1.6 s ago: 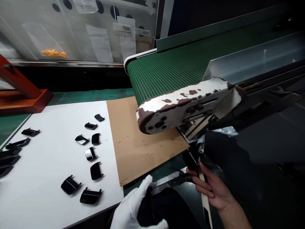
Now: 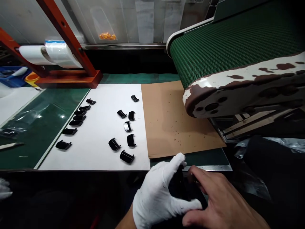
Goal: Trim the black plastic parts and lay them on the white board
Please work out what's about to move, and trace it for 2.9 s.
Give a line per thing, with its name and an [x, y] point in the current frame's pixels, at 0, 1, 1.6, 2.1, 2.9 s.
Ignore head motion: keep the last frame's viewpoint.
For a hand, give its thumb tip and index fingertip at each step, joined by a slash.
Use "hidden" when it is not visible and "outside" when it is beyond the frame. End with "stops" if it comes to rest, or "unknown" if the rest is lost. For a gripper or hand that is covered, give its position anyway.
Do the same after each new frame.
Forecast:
trimming knife with cream handle: [195, 181] hidden hidden hidden [199, 187]
glossy black plastic part: [180, 184] [174, 180] [174, 178] [172, 175] [173, 168]
left hand: [200, 207]/[183, 153] [194, 200]/[179, 152] [193, 195]/[178, 154] [191, 190]/[175, 151] [187, 179]/[176, 146]
right hand: [185, 227]/[190, 188] [178, 216]/[181, 180] [180, 213]/[183, 182] [178, 203]/[185, 186] [183, 182]/[179, 181]

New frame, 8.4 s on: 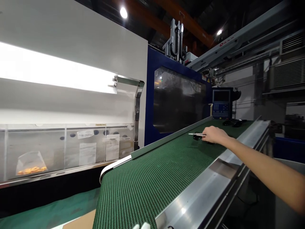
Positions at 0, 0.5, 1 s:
trimming knife with cream handle: [198, 134] [212, 217] hidden
black plastic runner: [206, 139] outside hidden

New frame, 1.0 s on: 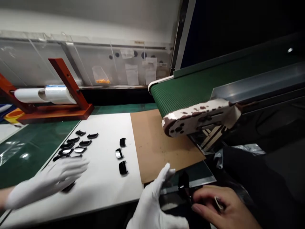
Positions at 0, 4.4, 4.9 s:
trimming knife with cream handle: [218, 203] [195, 176] hidden
glossy black plastic part: [184, 184] [171, 192] [178, 190]
black plastic runner: [192, 202] [181, 189] hidden
left hand: [188, 222]/[168, 167] [181, 205]/[176, 169] outside/[120, 187]
right hand: [192, 206]/[193, 206] [184, 181]/[180, 187] unknown

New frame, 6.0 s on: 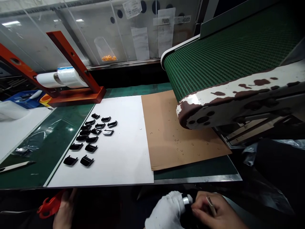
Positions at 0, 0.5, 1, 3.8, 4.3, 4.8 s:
trimming knife with cream handle: [211, 206] [222, 199] [234, 191] [219, 195] [302, 194] hidden
glossy black plastic part: [187, 202] [170, 173] [161, 150] stops
glossy black plastic part: hidden hidden [202, 183] hidden hidden [185, 186]
left hand: outside/[202, 207] [175, 180]/[175, 159] [169, 170]/[163, 147] unknown

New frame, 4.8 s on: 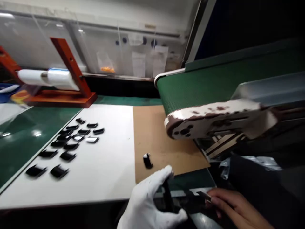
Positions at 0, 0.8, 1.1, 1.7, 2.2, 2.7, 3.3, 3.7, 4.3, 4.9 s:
trimming knife with cream handle: hidden hidden hidden [174, 204] [175, 203] [180, 208] [179, 203] [178, 206] stops
glossy black plastic part: [167, 196] [164, 219] [166, 218] [168, 216] [167, 215] [167, 209] [166, 219] [165, 220] [166, 217] [169, 220]
left hand: [177, 217]/[169, 174] outside/[168, 181] outside/[169, 179] outside/[170, 178] outside/[169, 179] outside/[168, 174] outside/[174, 182] outside/[174, 183] outside/[174, 180] outside/[178, 182]

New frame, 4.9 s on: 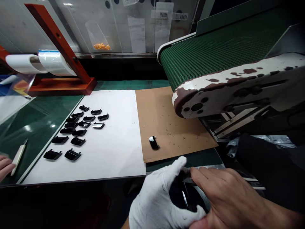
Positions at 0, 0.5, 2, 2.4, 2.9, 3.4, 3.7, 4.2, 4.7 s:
trimming knife with cream handle: [189, 180] hidden [198, 188] [196, 181] [192, 172] [189, 163] [186, 170] [185, 176] [191, 168]
glossy black plastic part: [153, 142] [153, 142] [153, 142] [153, 142] [153, 141] [160, 148] [162, 158] [161, 164] [162, 172]
glossy black plastic part: [181, 193] [181, 190] [166, 173] [125, 146] [122, 140] stops
left hand: [203, 214]/[188, 159] [200, 209]/[187, 158] [178, 187]/[163, 148] [128, 150]/[129, 137] [152, 151]/[149, 131] [170, 161]/[156, 130] [173, 175]/[157, 140] [177, 183]/[165, 144] [180, 192]/[162, 147]
right hand: outside/[196, 189] outside/[196, 189] [184, 183]/[179, 174] unknown

